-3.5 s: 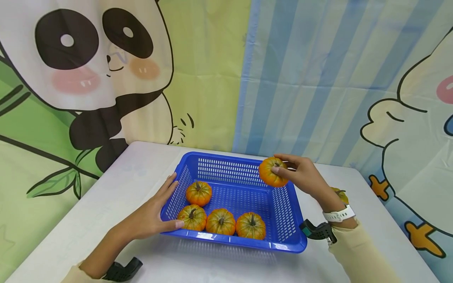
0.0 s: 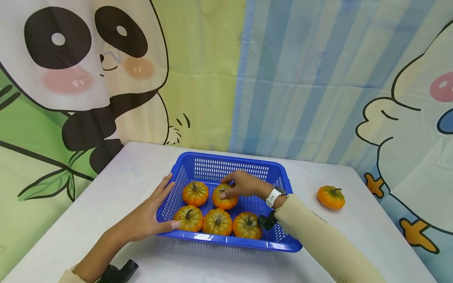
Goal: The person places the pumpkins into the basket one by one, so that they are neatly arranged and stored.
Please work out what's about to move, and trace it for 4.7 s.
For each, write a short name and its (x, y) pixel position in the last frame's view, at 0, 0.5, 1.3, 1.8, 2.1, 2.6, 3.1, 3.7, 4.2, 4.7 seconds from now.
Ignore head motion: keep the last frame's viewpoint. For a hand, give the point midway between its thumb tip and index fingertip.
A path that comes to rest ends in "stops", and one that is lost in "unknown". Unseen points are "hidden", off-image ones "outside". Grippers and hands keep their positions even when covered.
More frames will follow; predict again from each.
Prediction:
right hand: (218, 191) (218, 193) (218, 191) (221, 178) (230, 169) (248, 163) (264, 168) (286, 166) (305, 168) (327, 172)

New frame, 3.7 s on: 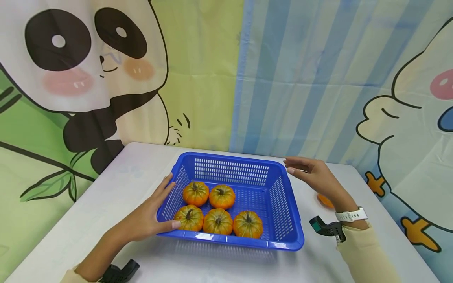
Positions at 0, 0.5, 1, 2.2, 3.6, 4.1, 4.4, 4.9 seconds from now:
small orange pumpkin: (328, 199) (328, 199) (328, 199) (330, 197) (327, 197) (320, 193) (313, 191) (309, 182)
right hand: (286, 165) (305, 167) (327, 171) (341, 187) (333, 187) (325, 184) (316, 181) (314, 172)

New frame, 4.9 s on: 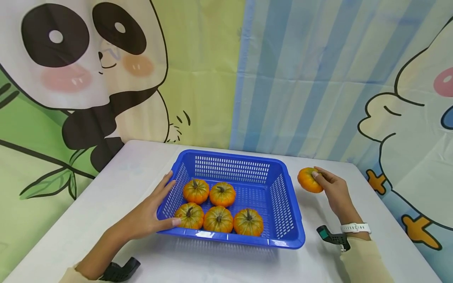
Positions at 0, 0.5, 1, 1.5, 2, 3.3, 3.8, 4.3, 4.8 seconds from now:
small orange pumpkin: (310, 180) (304, 172) (294, 166) (287, 166) (275, 169) (252, 179) (250, 185) (249, 191) (249, 197)
right hand: (315, 170) (308, 163) (296, 157) (287, 157) (276, 161) (249, 172) (245, 178) (244, 185) (244, 191)

